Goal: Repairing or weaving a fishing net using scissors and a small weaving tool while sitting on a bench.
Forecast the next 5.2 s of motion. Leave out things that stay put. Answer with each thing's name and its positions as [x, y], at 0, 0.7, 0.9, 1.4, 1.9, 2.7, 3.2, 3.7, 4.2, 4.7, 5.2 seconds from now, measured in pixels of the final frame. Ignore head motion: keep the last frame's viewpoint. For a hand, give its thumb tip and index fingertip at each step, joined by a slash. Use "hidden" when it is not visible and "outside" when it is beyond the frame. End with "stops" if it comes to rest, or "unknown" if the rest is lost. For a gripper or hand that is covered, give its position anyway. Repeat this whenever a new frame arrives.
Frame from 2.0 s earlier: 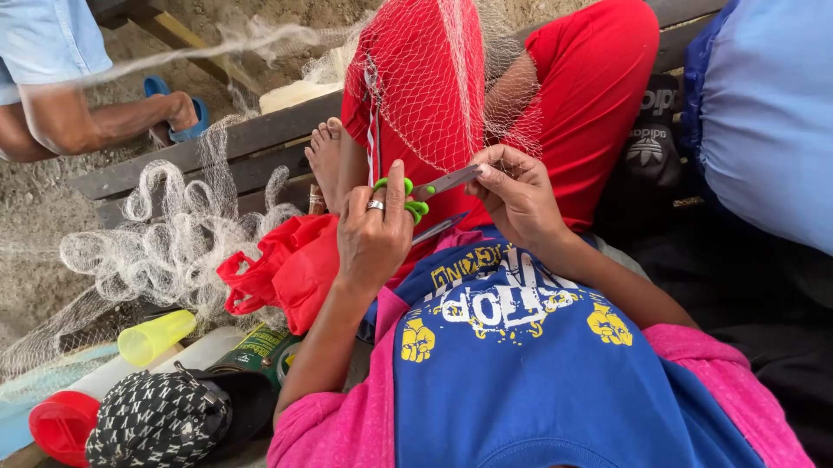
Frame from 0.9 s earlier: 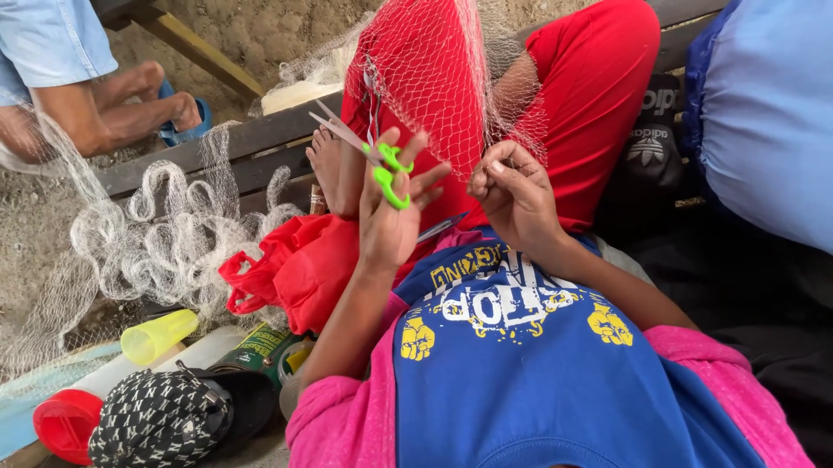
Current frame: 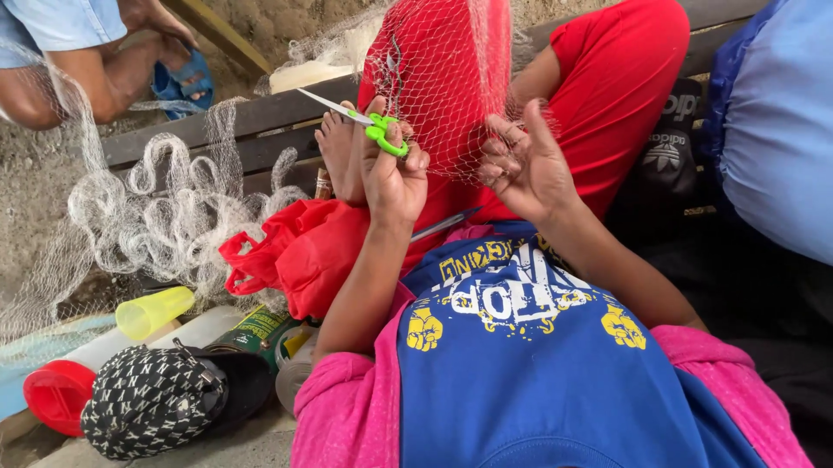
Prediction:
green-handled scissors: [367, 122] [368, 130] [345, 145] [458, 66] [471, 96] [453, 159] [449, 153] stops
white mesh fishing net: [449, 97] [468, 87] [470, 85] [474, 59] stops
left hand: [393, 128]/[382, 107] [396, 133]/[378, 117] [374, 148]/[353, 129] [478, 97]/[478, 52] [474, 126]/[478, 78] [426, 172]/[435, 129] [415, 165]/[421, 124] [413, 165]/[412, 124] [413, 162]/[417, 123] stops
right hand: [526, 112]/[492, 123] [516, 110]/[511, 110] [506, 121]/[495, 116] [518, 114]/[528, 112] [520, 97]/[514, 91] [513, 127]/[507, 120] [502, 132]/[497, 124] stops

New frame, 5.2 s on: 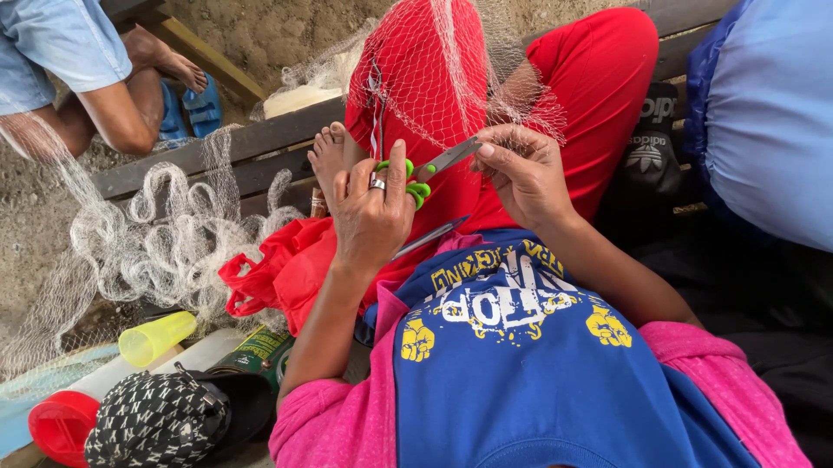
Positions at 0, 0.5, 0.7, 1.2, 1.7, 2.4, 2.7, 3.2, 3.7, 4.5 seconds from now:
green-handled scissors: [427, 170] [426, 172] [426, 172] [425, 176] [384, 169] [281, 173] [282, 173] [280, 182] stops
blue netting needle: [431, 237] [431, 237] [431, 237] [431, 237] [431, 237] [431, 237] [431, 237] [436, 237] [379, 190] [234, 69]
white mesh fishing net: [449, 81] [452, 81] [452, 81] [450, 81] [448, 80] [451, 66] [453, 67] [461, 65] [468, 64] [447, 24]
left hand: [398, 186]/[399, 142] [401, 184]/[396, 146] [403, 185]/[395, 146] [402, 191]/[394, 150] [376, 185]/[368, 151] [288, 184]/[275, 185] [288, 188]/[275, 185] [431, 245]/[429, 239] [435, 244]/[443, 230] [267, 35]/[271, 47]
right hand: [480, 151]/[479, 141] [482, 148]/[481, 137] [481, 148]/[480, 138] [478, 149]/[477, 141] [481, 139]/[482, 129] [517, 110]/[512, 109] [516, 109]/[511, 108] [520, 106]/[515, 102] [539, 102]/[536, 101] [559, 58]/[553, 60]

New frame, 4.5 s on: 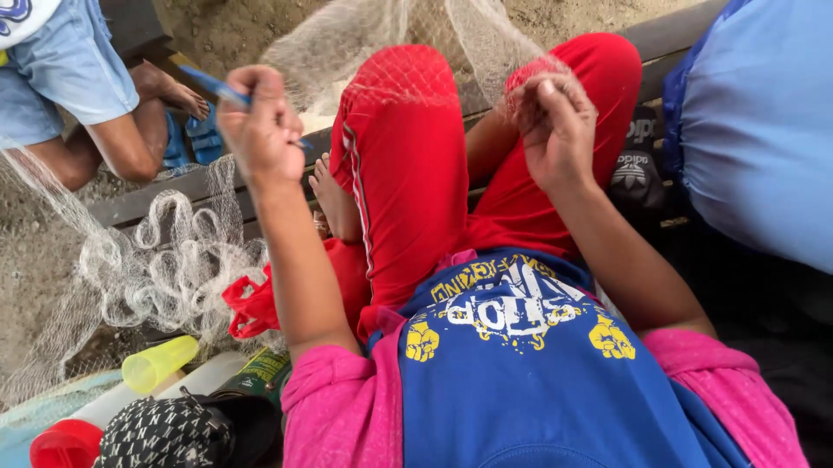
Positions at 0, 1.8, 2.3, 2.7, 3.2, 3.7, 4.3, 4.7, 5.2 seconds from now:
blue netting needle: [242, 104] [309, 239] [199, 230] [252, 200] [248, 194] [243, 204] [274, 197] [244, 204] [329, 185]
white mesh fishing net: [436, 58] [491, 152] [414, 141] [401, 139] [366, 147] [350, 144] [347, 148] [342, 148] [339, 146]
left hand: [271, 72]/[275, 82] [344, 224]/[349, 218] [230, 214]/[232, 204] [272, 192]/[274, 185] [270, 182]/[272, 174] [263, 195]/[264, 189] [290, 200]/[293, 185] [251, 209]/[236, 189] [323, 198]/[330, 178]
right hand: [540, 86]/[534, 88] [792, 168]/[772, 173] [595, 186]/[601, 162] [525, 173]/[524, 159] [478, 163]/[473, 141] [412, 161]/[425, 160] [407, 144]/[412, 148] [374, 159]/[373, 157] [384, 159]/[381, 159]

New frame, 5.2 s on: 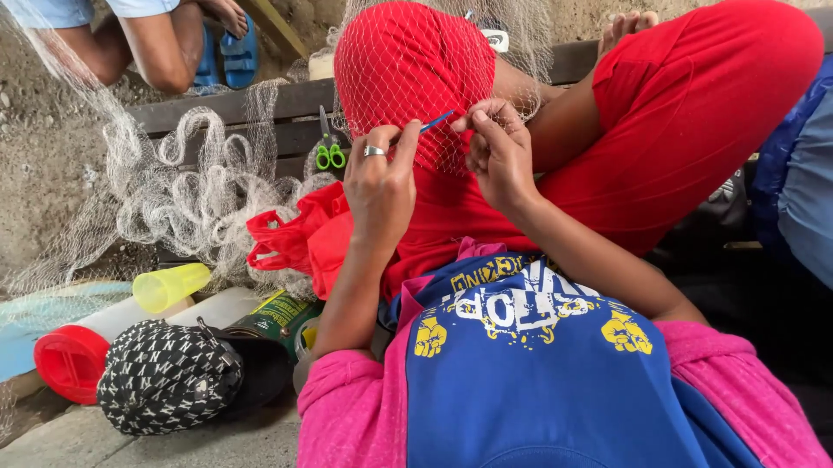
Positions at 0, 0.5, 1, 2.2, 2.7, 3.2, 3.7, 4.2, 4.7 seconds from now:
blue netting needle: [416, 133] [420, 130] [419, 132] [525, 175] [563, 226] [546, 224] [522, 223] [533, 246] [545, 266]
left hand: [400, 146]/[415, 125] [408, 141]/[423, 124] [407, 144]/[420, 126] [534, 178]/[537, 169] [568, 239]/[588, 224] [540, 226]/[563, 212] [529, 228]/[541, 209] [535, 245]/[546, 234] [545, 265]/[564, 256]
right hand: [477, 115]/[473, 114] [476, 116]/[472, 111] [474, 117]/[471, 114] [466, 130]/[462, 125] [462, 141]/[462, 124] [478, 132]/[458, 116] [467, 124]/[460, 116] [464, 137]/[463, 133] [467, 140]/[467, 139]

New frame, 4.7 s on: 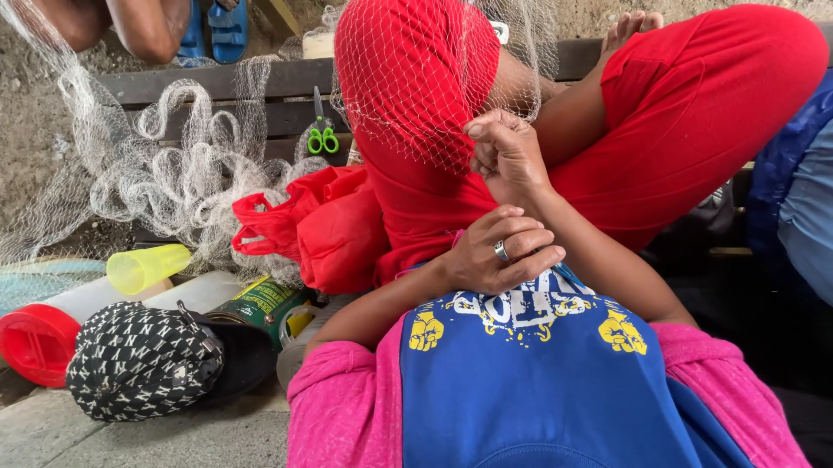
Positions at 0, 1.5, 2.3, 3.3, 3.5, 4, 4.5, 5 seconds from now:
blue netting needle: [547, 261] [435, 158] [444, 152] [488, 117] [444, 86] [485, 180] [437, 140] [443, 147]
white mesh fishing net: [436, 85] [437, 77] [443, 69] [454, 67] [459, 62] [446, 64] stops
left hand: [547, 261]/[565, 252] [446, 166]/[448, 150] [440, 156]/[447, 147] [490, 118]/[487, 109] [442, 94]/[449, 78] [471, 163]/[486, 163] [438, 133]/[433, 137] [443, 142]/[441, 139]
right hand: [471, 129]/[471, 128] [468, 139]/[467, 137] [464, 147]/[467, 144] [456, 143]/[467, 140] [467, 139]/[472, 142] [469, 137]/[465, 127] [459, 141]/[464, 142] [454, 147]/[453, 143]

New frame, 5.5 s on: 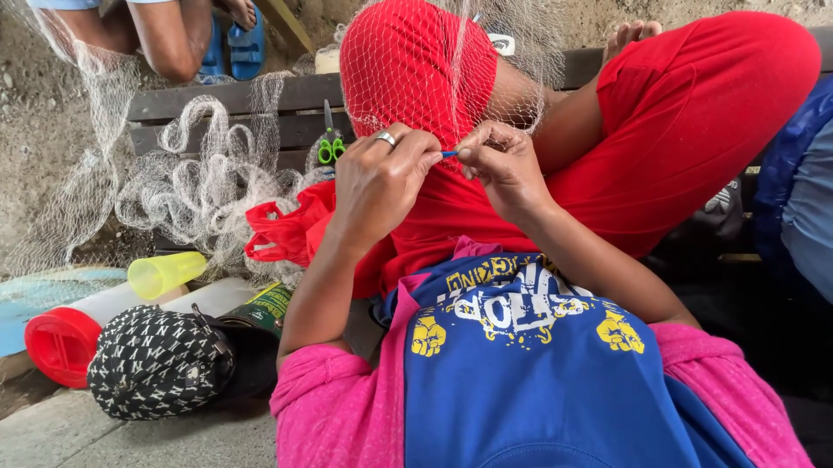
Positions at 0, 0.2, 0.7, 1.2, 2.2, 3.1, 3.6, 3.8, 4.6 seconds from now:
blue netting needle: [440, 156] [440, 154] [455, 161] [478, 266] [431, 206] [453, 225] [441, 183] [450, 185] [457, 183]
white mesh fishing net: [445, 81] [446, 81] [447, 82] [441, 97] [439, 102] [440, 100] [445, 96] [447, 97] [455, 96]
left hand: [438, 153]/[436, 151] [437, 151]/[435, 148] [456, 158]/[457, 153] [510, 308]/[523, 317] [432, 210]/[439, 199] [450, 222]/[455, 210] [466, 172]/[464, 177] [471, 171]/[469, 170] [448, 190]/[456, 174]
right hand: [456, 154]/[459, 151] [458, 154]/[459, 150] [459, 154]/[460, 154] [455, 178]/[457, 178] [450, 194]/[452, 188] [455, 196]/[458, 190] [459, 196]/[467, 198] [470, 191]/[475, 194] [472, 179]/[478, 175]

